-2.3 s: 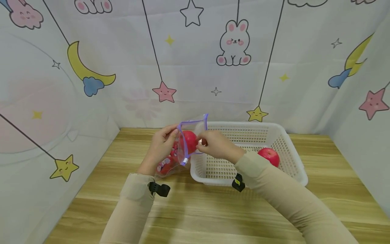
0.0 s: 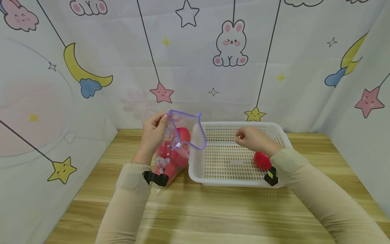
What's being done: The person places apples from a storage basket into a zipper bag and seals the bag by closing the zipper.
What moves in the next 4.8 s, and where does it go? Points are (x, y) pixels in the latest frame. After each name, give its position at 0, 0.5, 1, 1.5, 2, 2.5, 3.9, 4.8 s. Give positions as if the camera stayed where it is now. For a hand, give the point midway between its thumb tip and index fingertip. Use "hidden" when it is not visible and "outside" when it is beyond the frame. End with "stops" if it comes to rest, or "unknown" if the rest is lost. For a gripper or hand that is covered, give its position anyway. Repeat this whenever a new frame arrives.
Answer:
left hand: (167, 115) (169, 119) (169, 122) (169, 122) stops
right hand: (231, 138) (235, 139) (241, 141) (247, 143) (251, 145) (252, 148) (255, 154) (256, 158)

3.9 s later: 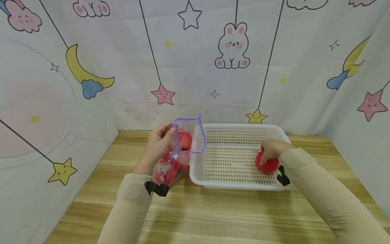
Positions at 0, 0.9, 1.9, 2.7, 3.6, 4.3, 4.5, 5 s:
red apple: (267, 162) (266, 162) (267, 160) (259, 156) (246, 153) (236, 151) (233, 149) (222, 145)
right hand: (257, 157) (258, 160) (258, 156) (249, 153) (239, 149) (231, 147) (228, 146) (217, 143)

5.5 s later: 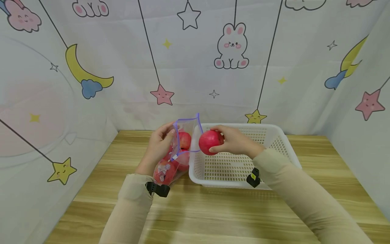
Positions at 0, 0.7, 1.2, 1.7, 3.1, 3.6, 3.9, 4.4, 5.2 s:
red apple: (211, 142) (200, 141) (190, 142) (184, 142) (184, 143) (184, 144) (184, 144) (184, 144) hidden
left hand: (172, 126) (173, 127) (173, 127) (174, 127) (174, 121) (179, 117) (182, 116) (189, 115) (166, 112)
right hand: (206, 140) (194, 140) (186, 140) (186, 148) (185, 162) (190, 164) (191, 166) (193, 166) (200, 153)

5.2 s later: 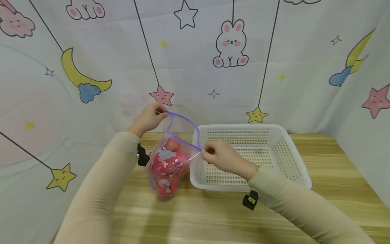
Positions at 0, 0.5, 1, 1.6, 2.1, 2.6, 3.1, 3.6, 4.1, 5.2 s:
clear printed zipper bag with purple seal: (170, 159) (178, 153) (192, 148) (194, 156) (195, 159) (194, 158) (197, 168) (203, 172) stops
white perforated plastic basket: (249, 157) (251, 157) (269, 156) (279, 156) stops
left hand: (165, 114) (149, 113) (153, 122) (149, 139) (147, 143) (161, 137) (217, 139) (227, 139) (226, 142) (222, 146)
right hand: (200, 156) (212, 142) (231, 131) (233, 138) (234, 142) (231, 141) (231, 140) (230, 139) (230, 144) (234, 147)

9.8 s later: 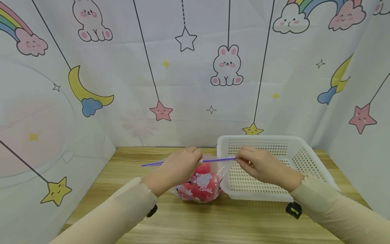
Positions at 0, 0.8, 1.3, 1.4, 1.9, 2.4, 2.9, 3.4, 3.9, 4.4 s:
left hand: (197, 162) (194, 163) (192, 163) (191, 163) (188, 162) (187, 163) (184, 162) (181, 162) (180, 162) (178, 162)

